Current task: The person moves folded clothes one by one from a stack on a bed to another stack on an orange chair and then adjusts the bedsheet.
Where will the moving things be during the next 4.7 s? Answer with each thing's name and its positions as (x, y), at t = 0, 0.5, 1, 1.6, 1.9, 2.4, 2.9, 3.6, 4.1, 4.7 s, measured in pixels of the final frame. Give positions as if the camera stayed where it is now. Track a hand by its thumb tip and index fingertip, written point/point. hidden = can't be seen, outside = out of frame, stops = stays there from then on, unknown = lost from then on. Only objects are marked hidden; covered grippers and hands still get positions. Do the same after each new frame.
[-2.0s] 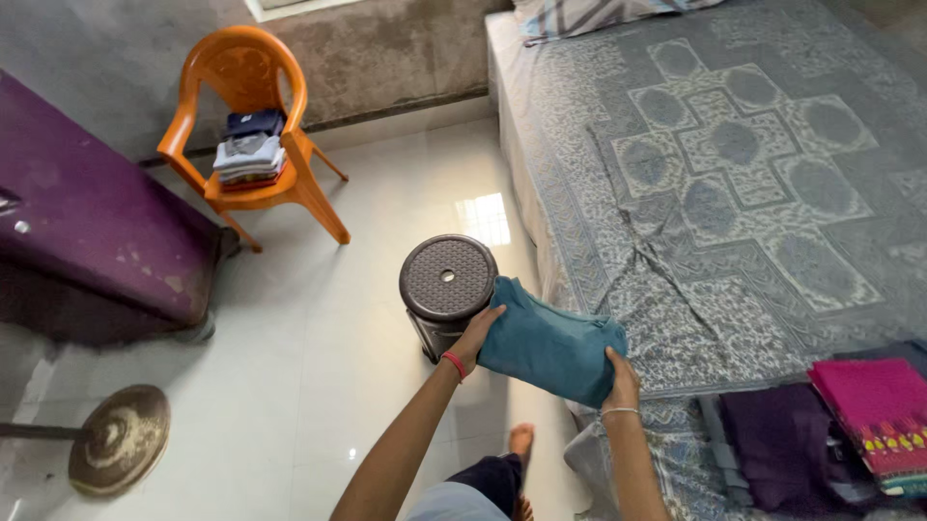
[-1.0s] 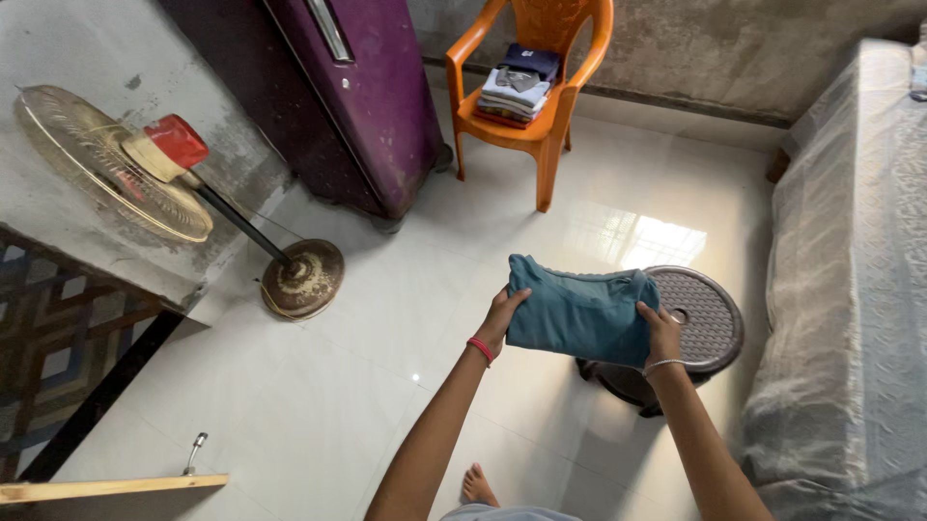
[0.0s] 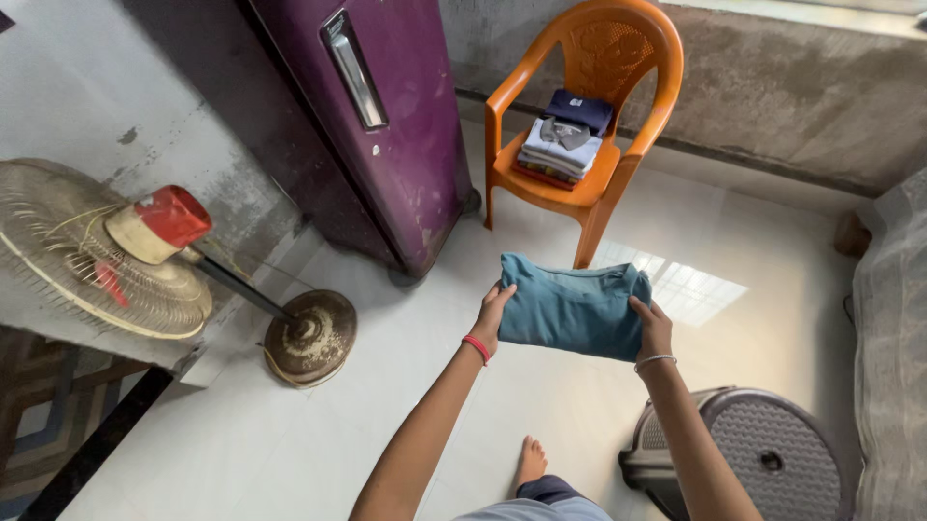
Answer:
folded teal t-shirt: (572, 308) (557, 226) (534, 175) (543, 165) (552, 162) (549, 171) (549, 163) (550, 171) (534, 162) (534, 162)
left hand: (513, 285)/(519, 276) (508, 195)/(511, 189) (490, 132)/(492, 131) (512, 124)/(511, 124) (522, 128)/(521, 127) (523, 137)/(519, 134) (543, 130)/(545, 117) (546, 143)/(547, 129) (542, 139)/(558, 115) (560, 149)/(588, 123)
right hand: (633, 297)/(628, 295) (607, 204)/(603, 206) (571, 154)/(571, 157) (573, 141)/(574, 143) (577, 138)/(585, 138) (571, 148)/(588, 140) (556, 140)/(570, 134) (555, 145)/(573, 137) (548, 143)/(564, 130) (566, 159)/(600, 131)

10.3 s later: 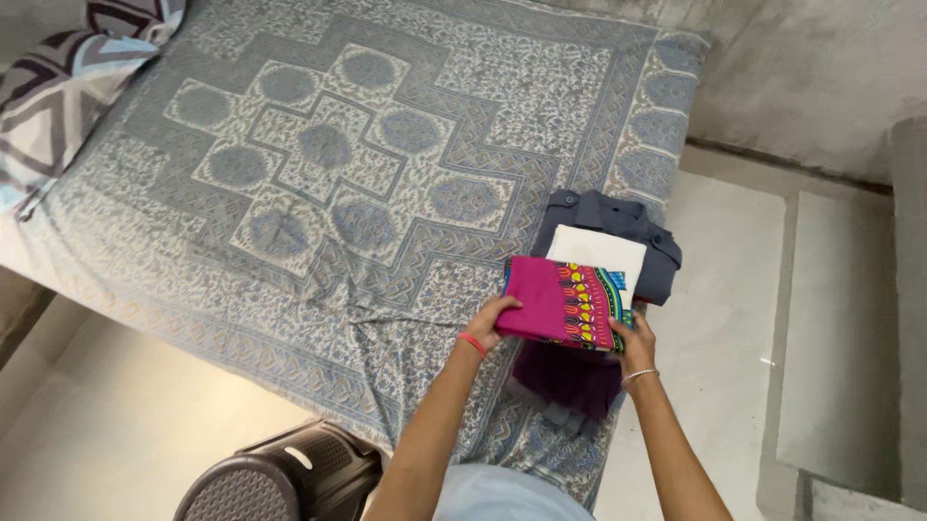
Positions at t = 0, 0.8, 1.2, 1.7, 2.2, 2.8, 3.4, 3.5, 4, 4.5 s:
folded pink patterned cloth: (565, 302) (401, 417) outside outside outside outside outside outside outside outside
left hand: (518, 299)/(521, 292) (364, 400)/(375, 382) outside outside outside outside outside outside outside outside
right hand: (611, 319)/(616, 309) (459, 332)/(454, 330) (372, 446)/(370, 439) outside outside outside outside outside outside outside

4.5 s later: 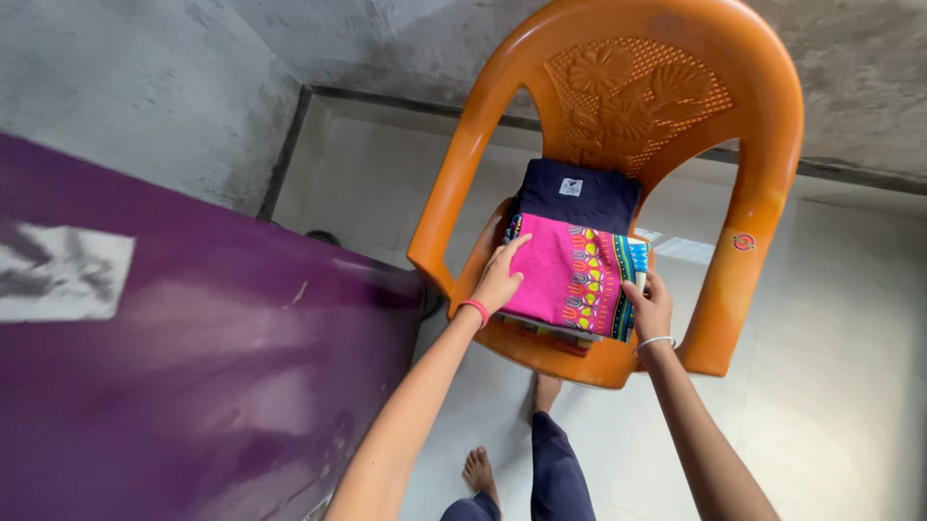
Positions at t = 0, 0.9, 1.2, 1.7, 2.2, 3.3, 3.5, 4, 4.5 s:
folded pink patterned cloth: (574, 275) (584, 229) (580, 234) (576, 212) (567, 197) stops
left hand: (518, 276)/(529, 236) (534, 214)/(533, 181) (567, 219)/(552, 186) (564, 233)/(566, 195) (570, 279)/(588, 236) outside outside outside outside
right hand: (628, 285)/(637, 269) (617, 227)/(655, 201) (584, 221)/(620, 198) (580, 230)/(617, 206) (564, 291)/(609, 238) outside outside outside outside

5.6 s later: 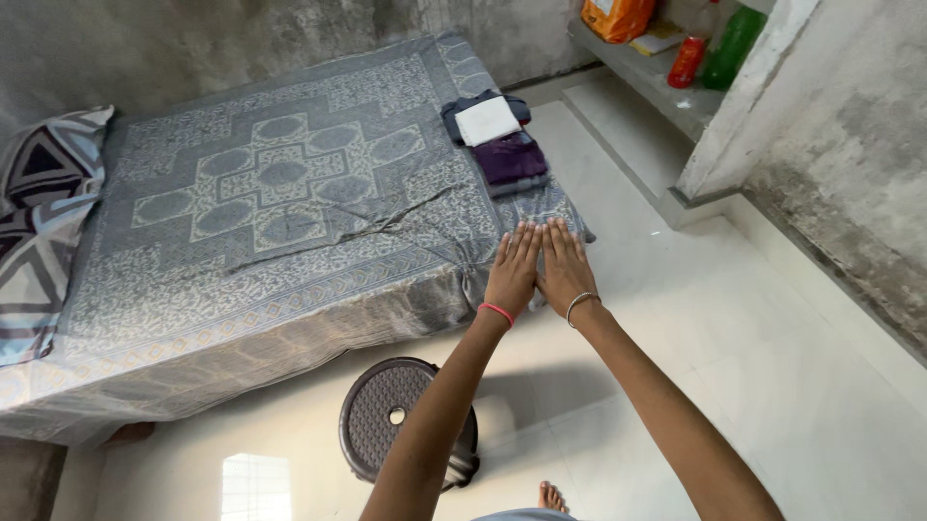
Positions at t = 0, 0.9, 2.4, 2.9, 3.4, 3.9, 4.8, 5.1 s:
folded purple collared shirt: (508, 158) (508, 158) (508, 158) (498, 186) (501, 189) (462, 194) (332, 307) (281, 434)
left hand: (529, 267)/(537, 227) (553, 226)/(563, 187) (471, 193)/(460, 169) (481, 210)/(464, 206) (486, 203)/(488, 208) (415, 214)/(441, 209) (276, 358)/(281, 355) outside
right hand: (532, 272)/(547, 226) (559, 233)/(571, 187) (501, 175)/(518, 156) (515, 200)/(533, 193) (509, 193)/(500, 201) (466, 189)/(467, 191) (337, 258)/(336, 267) (280, 364)/(276, 370)

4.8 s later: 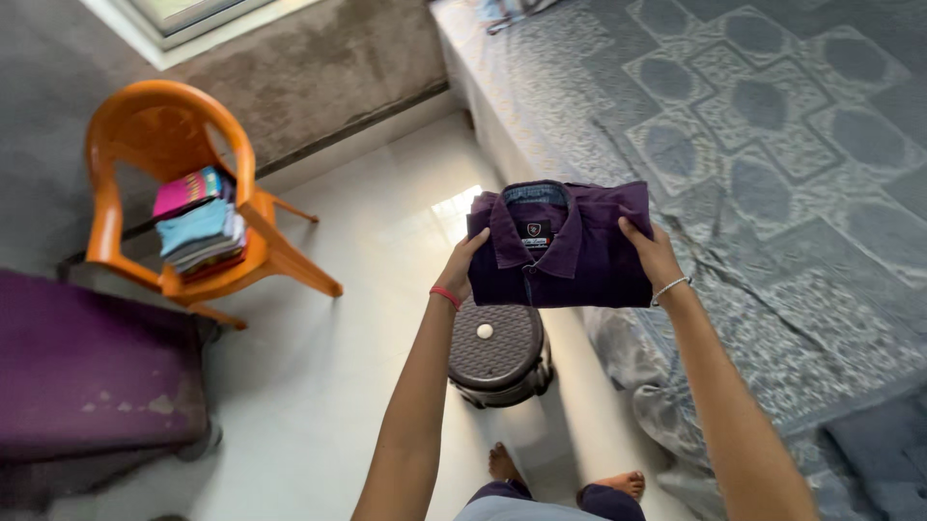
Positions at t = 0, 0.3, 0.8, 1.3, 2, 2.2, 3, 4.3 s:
folded purple collared shirt: (559, 247) (418, 275) (242, 298) (150, 251) (94, 192) (105, 202) (174, 220) (114, 190)
left hand: (487, 229)/(499, 228) (349, 266)/(368, 261) (189, 306)/(214, 295) (101, 272)/(131, 266) (51, 223)/(87, 235) (79, 234)/(96, 241) (167, 242)/(163, 235) (234, 197)/(237, 171)
right hand: (622, 220)/(620, 221) (482, 236)/(484, 233) (313, 244)/(320, 246) (216, 200)/(226, 206) (141, 150)/(152, 155) (149, 163)/(160, 167) (233, 220)/(236, 216) (252, 201)/(269, 176)

